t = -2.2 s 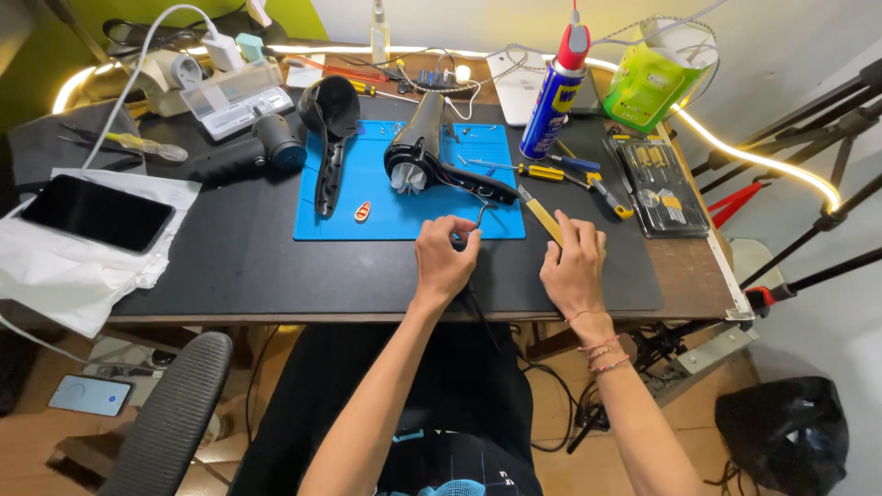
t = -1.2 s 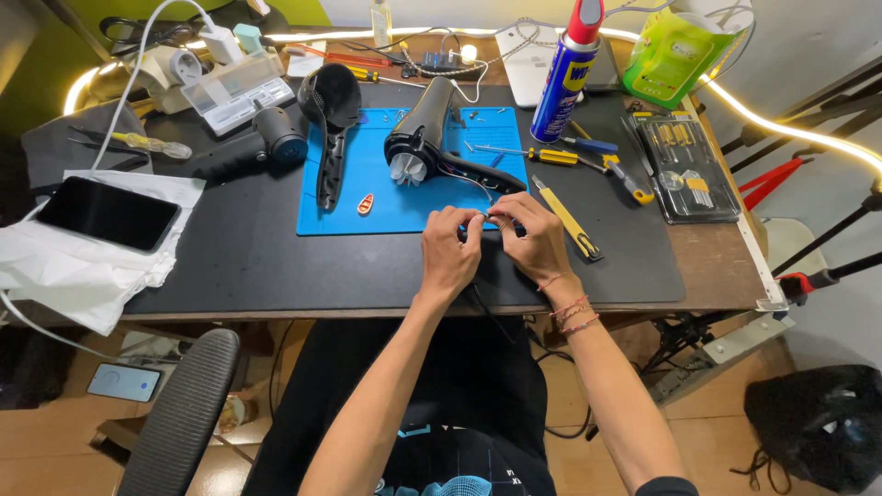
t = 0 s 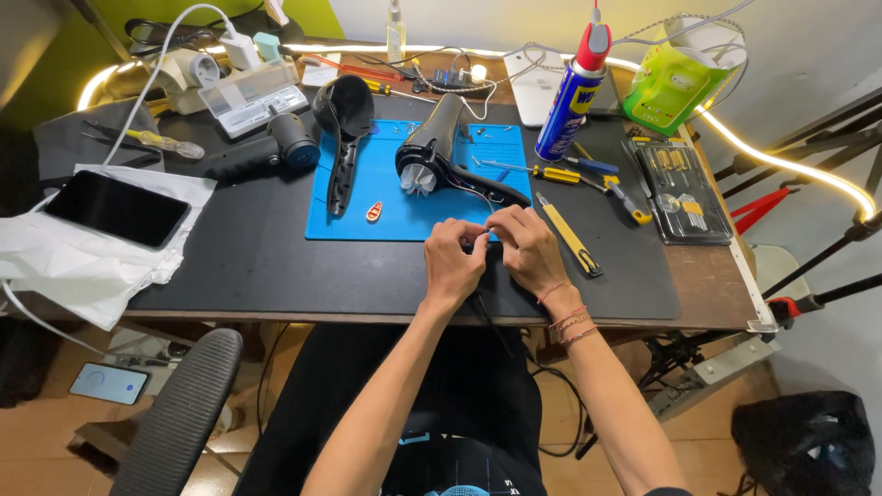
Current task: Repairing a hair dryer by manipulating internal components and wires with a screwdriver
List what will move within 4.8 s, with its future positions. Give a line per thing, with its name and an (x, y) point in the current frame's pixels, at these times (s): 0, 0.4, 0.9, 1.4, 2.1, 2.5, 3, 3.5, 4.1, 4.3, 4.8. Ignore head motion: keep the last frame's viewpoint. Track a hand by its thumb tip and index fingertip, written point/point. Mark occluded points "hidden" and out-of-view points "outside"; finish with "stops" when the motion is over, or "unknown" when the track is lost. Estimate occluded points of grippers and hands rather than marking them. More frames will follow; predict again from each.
yellow utility knife: (569, 236) (569, 236) (569, 236) (569, 236) (569, 236) (569, 236) (569, 236) (556, 225) (518, 248) (514, 250) (511, 255)
left hand: (487, 239)/(484, 234) (486, 237)/(485, 236) (485, 243)/(481, 242) (485, 242)/(483, 239) (480, 239)/(482, 240) (482, 242)/(477, 240) (484, 238)/(478, 236) (489, 242)/(488, 241) (485, 245)/(476, 243) (484, 247)/(474, 245) (481, 249)/(474, 250)
right hand: (489, 223)/(487, 227) (489, 225)/(487, 225) (486, 230)/(481, 231) (487, 230)/(485, 231) (485, 228)/(481, 233) (484, 231)/(483, 236) (486, 224)/(483, 222) (552, 228)/(557, 218) (521, 257)/(510, 237) (522, 260)/(504, 240) (522, 265)/(501, 249)

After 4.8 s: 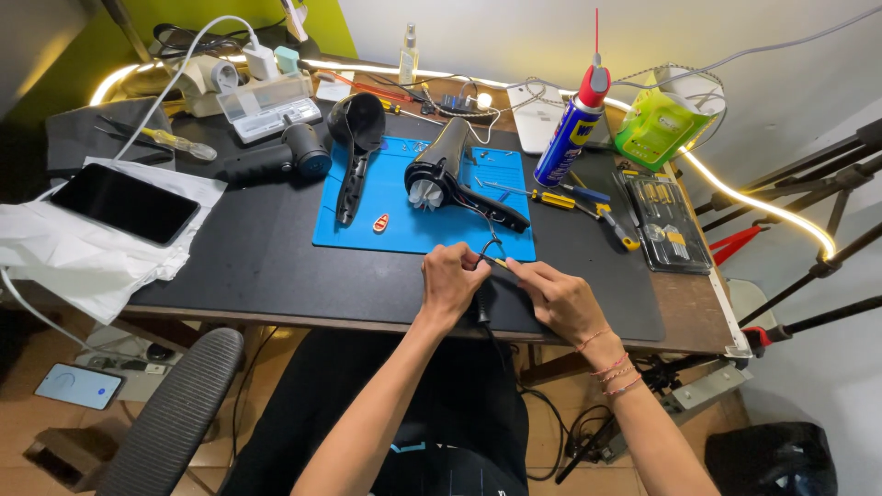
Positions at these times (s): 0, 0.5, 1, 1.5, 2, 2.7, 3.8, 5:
left hand: (483, 264)/(476, 265) (478, 256)/(474, 260) (475, 253)/(473, 257) (471, 246)/(470, 253) (471, 242)/(473, 250) (474, 253)/(472, 251) stops
right hand: (523, 280)/(505, 263) (506, 278)/(492, 257) (510, 282)/(499, 260) (500, 284)/(495, 260) (501, 277)/(496, 254) (511, 278)/(498, 256) (519, 281)/(505, 262) (519, 290)/(505, 272)

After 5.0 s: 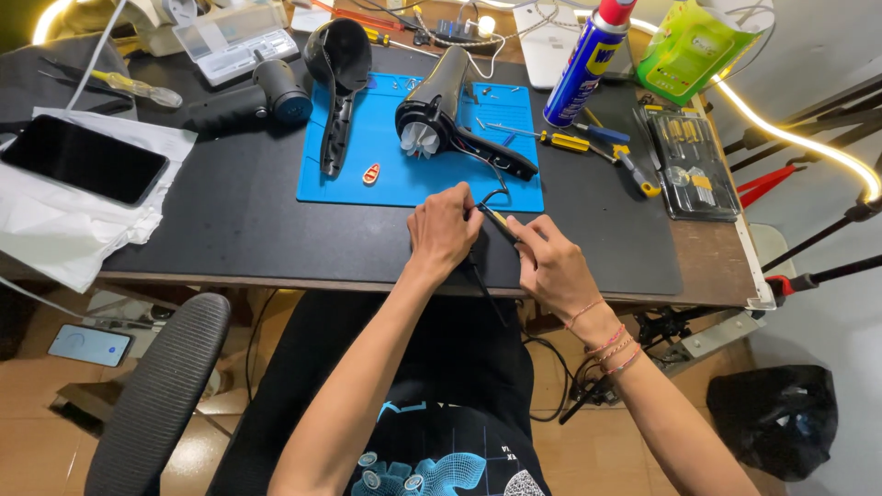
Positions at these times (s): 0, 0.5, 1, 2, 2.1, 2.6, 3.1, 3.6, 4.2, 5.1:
yellow utility knife: (509, 230) (511, 230) (558, 212) (586, 191) (586, 191) (586, 191) (586, 191) (586, 191) (586, 191) (573, 187)
black power cord: (471, 269) (472, 271) (474, 265) (487, 250) (486, 250) (484, 248) (481, 249) (484, 242) (483, 235) (486, 244)
left hand: (470, 211)/(465, 213) (470, 210)/(465, 213) (477, 210)/(470, 210) (498, 186)/(504, 186) (500, 184)/(504, 188) (508, 187)/(508, 195) (500, 189)/(500, 190) (511, 190)/(502, 203) (508, 182)/(505, 192) (509, 196)/(510, 184)
right hand: (522, 244)/(507, 224) (523, 246)/(506, 225) (555, 221)/(551, 198) (508, 184)/(506, 180) (512, 180)/(508, 183) (521, 172)/(513, 186) (507, 182)/(509, 180) (516, 181)/(511, 194) (517, 177)/(510, 176) (571, 195)/(578, 176)

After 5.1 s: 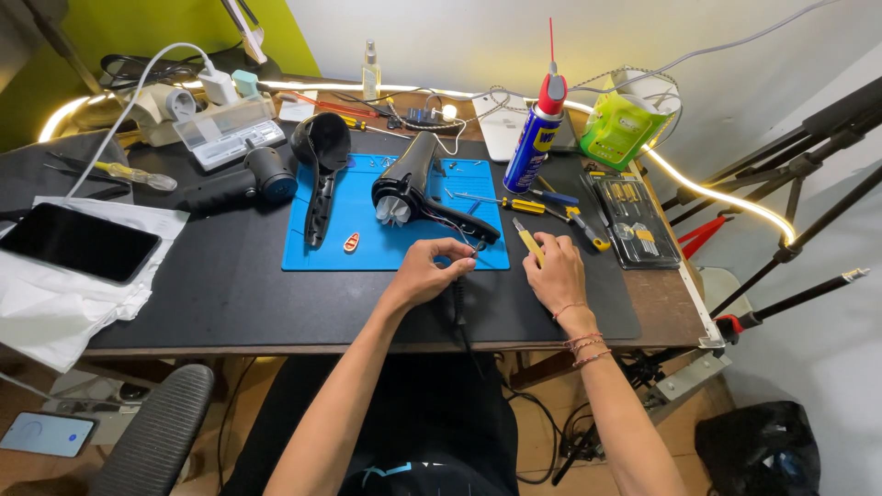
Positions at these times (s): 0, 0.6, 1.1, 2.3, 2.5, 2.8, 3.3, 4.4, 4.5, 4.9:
yellow utility knife: (533, 248) (508, 243) (515, 261) (507, 263) (499, 260) (505, 264) (503, 264) (545, 226) (539, 235) (542, 244)
black power cord: (459, 303) (473, 295) stops
left hand: (476, 260)/(476, 249) (488, 250)/(487, 250) (484, 243)/(476, 244) (485, 252)/(484, 251) (484, 249)/(480, 252) (486, 253)/(484, 250) (484, 252)/(483, 248) stops
right hand: (533, 256)/(538, 239) (492, 244)/(486, 244) (507, 262)/(504, 263) (501, 265)/(501, 266) (491, 261)/(491, 262) (499, 266)/(505, 277) (497, 267)/(508, 279) (542, 227)/(536, 213) (535, 238)/(532, 223) (500, 244)/(496, 230)

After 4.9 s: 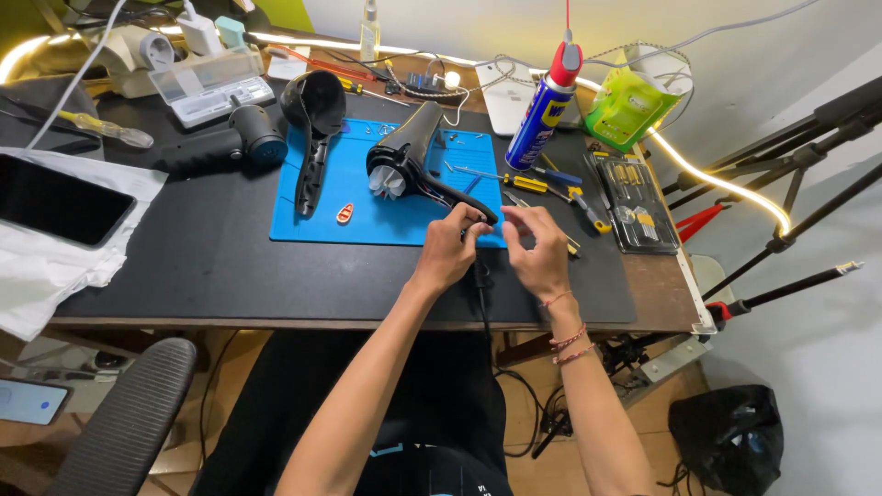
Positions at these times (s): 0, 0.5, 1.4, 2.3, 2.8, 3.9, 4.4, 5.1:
black power cord: (480, 273) (480, 280) (496, 286) (494, 282) (496, 295) (466, 253) (472, 261) (482, 246)
left hand: (487, 224)/(484, 222) (490, 224)/(489, 215) (486, 225)/(491, 219) (483, 224)/(484, 213) (493, 233)/(487, 228) (447, 226)/(445, 209) (457, 249)/(461, 233) (461, 230)/(454, 235)
right hand: (504, 223)/(501, 208) (476, 249)/(488, 217) (500, 249)/(492, 223) (491, 236)/(489, 221) (496, 229)/(491, 221) (489, 212)/(491, 198) (467, 249)/(468, 232) (487, 240)/(480, 242)

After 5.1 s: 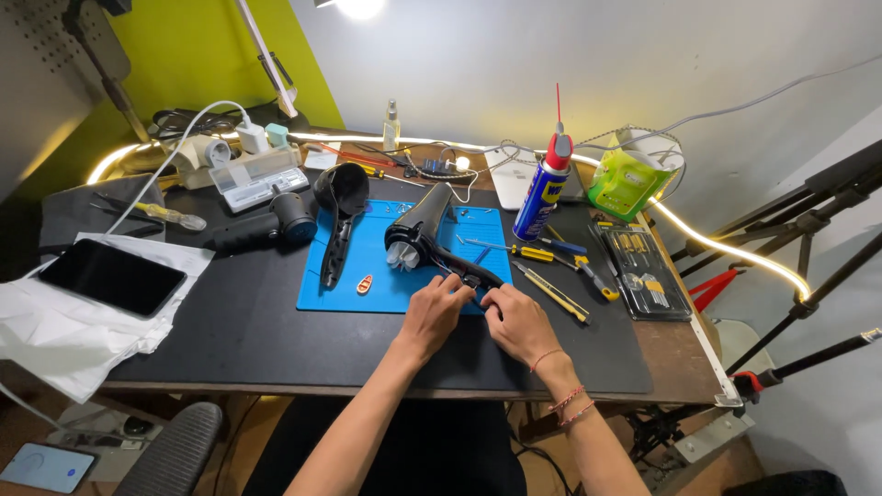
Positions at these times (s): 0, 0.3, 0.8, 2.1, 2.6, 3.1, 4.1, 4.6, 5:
black power cord: (488, 311) (483, 313) (480, 315) (484, 307) (474, 315) (476, 316) (472, 322) stops
left hand: (468, 296)/(462, 301) (466, 291)/(463, 300) (462, 293)/(463, 300) (463, 290)/(464, 290) (456, 292)/(454, 280) (466, 292)/(457, 279) (465, 294)/(452, 278) (469, 290)/(452, 280) (471, 286)/(459, 287)
right hand: (491, 306)/(485, 308) (480, 310)/(483, 312) (475, 308)/(488, 322) (478, 295)/(485, 296) (470, 299)/(476, 302) (471, 306)/(475, 305) stops

